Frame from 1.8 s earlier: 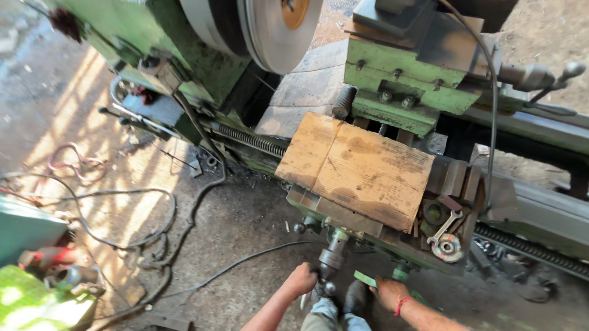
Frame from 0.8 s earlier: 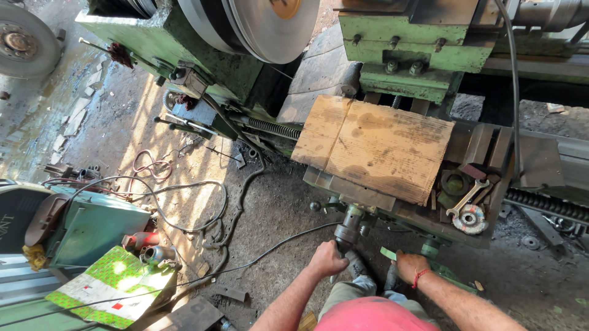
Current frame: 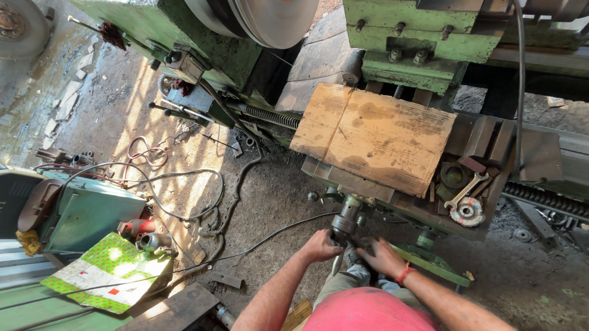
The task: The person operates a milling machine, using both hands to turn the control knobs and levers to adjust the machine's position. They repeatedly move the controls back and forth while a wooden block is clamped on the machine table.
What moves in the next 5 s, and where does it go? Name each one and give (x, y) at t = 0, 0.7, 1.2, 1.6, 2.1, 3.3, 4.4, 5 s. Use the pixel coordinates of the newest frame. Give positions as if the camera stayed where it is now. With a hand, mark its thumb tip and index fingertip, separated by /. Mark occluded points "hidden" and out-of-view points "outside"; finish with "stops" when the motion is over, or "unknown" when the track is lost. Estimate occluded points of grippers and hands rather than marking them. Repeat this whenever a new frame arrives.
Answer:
metal ball crank handle with dial: (340, 241) (345, 244) (349, 244) (354, 245) (357, 247) (348, 240) (348, 240) (337, 239)
left hand: (339, 250)/(336, 241) (342, 247)/(344, 241) (357, 235)/(337, 222) (361, 226)/(338, 222) (359, 227)/(339, 226) (352, 221)/(335, 222) (351, 218)/(338, 219) (374, 267)/(333, 231)
right hand: (358, 251)/(365, 239) (345, 245)/(341, 245) (340, 244)/(339, 246) (347, 247)/(350, 245) (355, 252)/(355, 251) (353, 245)/(362, 255) (354, 244)/(363, 258) (385, 250)/(390, 241)

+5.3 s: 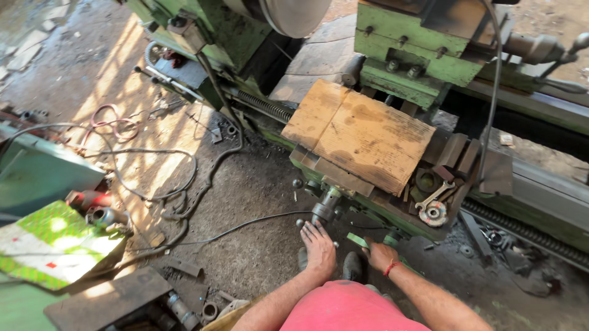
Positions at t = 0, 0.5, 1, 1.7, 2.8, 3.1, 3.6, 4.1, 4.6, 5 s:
metal ball crank handle with dial: (317, 231) (317, 231) (310, 229) (308, 231) (305, 222) (306, 221) (308, 223) (310, 226) (313, 227) (315, 229)
green handwheel: (383, 253) (381, 253) (371, 249) (364, 250) (364, 247) (364, 245) (366, 247) (371, 250) (376, 252) (378, 253)
left hand: (330, 246)/(314, 219) (325, 256)/(313, 219) (313, 254)/(304, 217) (307, 245)/(306, 214) (307, 230)/(303, 221) (306, 231)/(301, 224) (305, 230)/(301, 228) (305, 232)/(303, 230) stops
right hand: (362, 248)/(364, 235) (360, 248)/(362, 234) (353, 246)/(354, 235) (350, 246)/(351, 233) (347, 242)/(348, 230) (349, 241)/(339, 229) (353, 245)/(342, 233) (356, 243)/(343, 230) stops

